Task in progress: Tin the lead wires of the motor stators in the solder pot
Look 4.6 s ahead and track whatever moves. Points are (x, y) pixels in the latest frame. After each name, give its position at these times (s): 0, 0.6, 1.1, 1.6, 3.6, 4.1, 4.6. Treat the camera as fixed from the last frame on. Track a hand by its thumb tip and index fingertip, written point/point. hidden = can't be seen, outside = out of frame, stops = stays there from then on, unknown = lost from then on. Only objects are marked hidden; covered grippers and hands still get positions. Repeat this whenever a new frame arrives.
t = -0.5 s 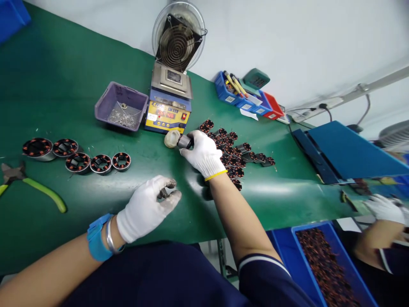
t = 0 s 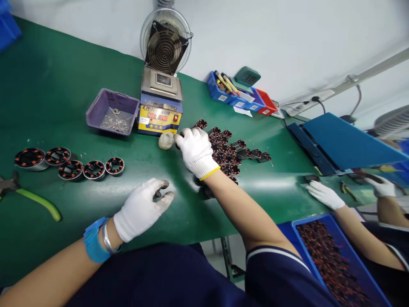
copper-wound motor stator: (180, 139) (178, 50) (179, 50) (182, 103) (124, 168) stops
left hand: (169, 192)/(167, 188) (156, 174)/(143, 156) (160, 183)/(151, 161) (162, 180)/(151, 154) (164, 183)/(166, 195) unknown
right hand: (178, 139)/(177, 141) (182, 63)/(175, 65) (177, 54)/(182, 61) (175, 109)/(179, 102) (178, 188)/(180, 193) (174, 216)/(171, 215) (167, 210)/(171, 181)

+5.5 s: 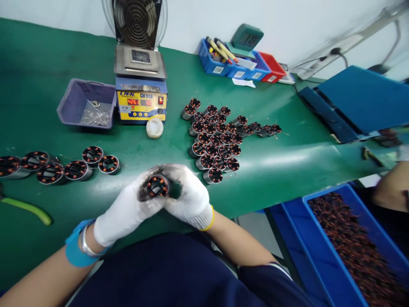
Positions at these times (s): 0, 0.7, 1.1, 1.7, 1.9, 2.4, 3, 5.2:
copper-wound motor stator: (157, 187) (141, 173) (143, 175) (145, 175) (142, 177) (152, 182) (157, 186) hidden
left hand: (164, 193)/(158, 171) (147, 172)/(146, 167) (149, 173)/(145, 166) (151, 177)/(146, 168) (150, 176)/(146, 166) (155, 180)/(143, 172) (144, 177)/(137, 186) (155, 187)/(155, 175)
right hand: (157, 197)/(162, 173) (152, 171)/(174, 145) (151, 167)/(172, 142) (151, 160)/(171, 137) (152, 176)/(161, 151) (148, 192)/(149, 169) (156, 192)/(157, 172) (123, 29)/(132, 28)

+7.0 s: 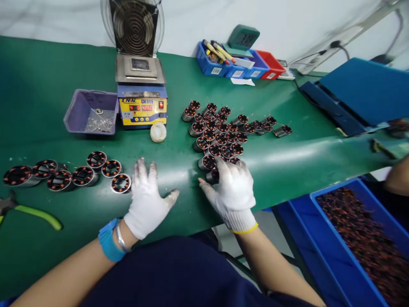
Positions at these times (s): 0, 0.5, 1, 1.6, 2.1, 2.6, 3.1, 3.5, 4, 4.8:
copper-wound motor stator: (213, 176) (188, 184) (153, 176) (153, 192) (154, 199) (150, 184) (166, 177) (169, 178) (166, 182) (180, 137)
left hand: (172, 188)/(152, 163) (159, 176)/(164, 173) (140, 166)/(155, 173) (130, 167)/(130, 187) (132, 166)/(143, 184) (139, 177)/(156, 186) (141, 192)/(146, 195) (141, 182)/(141, 192) (135, 178)/(135, 186) (145, 183)/(145, 183)
right hand: (203, 176)/(213, 157) (190, 191)/(184, 180) (160, 182)/(160, 165) (159, 190)/(153, 196) (155, 193)/(149, 202) (202, 175)/(191, 162) (167, 184)/(161, 165) (166, 186)/(166, 166) (163, 191)/(164, 173) (175, 149)/(181, 130)

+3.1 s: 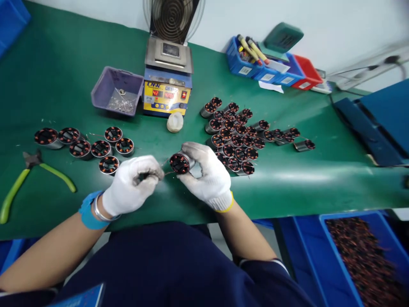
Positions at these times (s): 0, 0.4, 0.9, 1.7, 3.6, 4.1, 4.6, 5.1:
copper-wound motor stator: (181, 163) (186, 165) (183, 168) (199, 128) outside outside (163, 117) (129, 170)
left hand: (156, 171)/(160, 175) (158, 162)/(156, 172) (155, 156)/(152, 164) (160, 164)/(159, 165) (165, 163)/(152, 145) (166, 166)/(156, 147) (177, 180)/(175, 169) (155, 224)/(148, 203)
right hand: (180, 170)/(179, 150) (179, 172)/(184, 152) (176, 176)/(182, 157) (192, 140)/(201, 122) (183, 32)/(180, 29) (170, 18)/(181, 13) (160, 130)/(163, 110) (133, 182)/(134, 147)

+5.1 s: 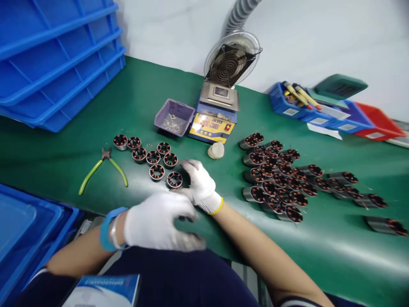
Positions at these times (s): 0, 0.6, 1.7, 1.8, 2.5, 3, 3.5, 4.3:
bunch of motor stators: (142, 154) (150, 160) (154, 166) (154, 168) (157, 171) (162, 174) (121, 163) outside
left hand: (199, 235)/(188, 214) (144, 178)/(133, 141) (150, 183)/(143, 151) (154, 187)/(147, 153) (152, 190)/(146, 166) (160, 192)/(149, 167) (118, 187)/(100, 157) outside
right hand: (171, 192)/(177, 162) (167, 192)/(160, 150) (167, 193)/(155, 154) (165, 196)/(153, 156) (161, 184)/(157, 162) (165, 185)/(164, 163) (128, 191)/(123, 154) outside

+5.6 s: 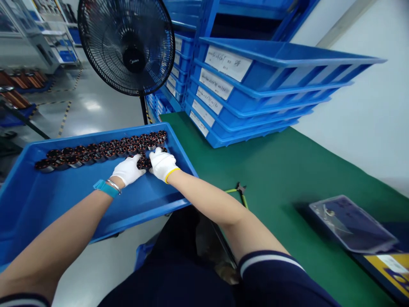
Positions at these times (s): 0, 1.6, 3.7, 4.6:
bunch of motor stators: (145, 161) (130, 155) hidden hidden
left hand: (145, 169)/(140, 157) (128, 162)/(122, 153) outside outside
right hand: (150, 167)/(154, 158) (137, 169)/(140, 151) outside unknown

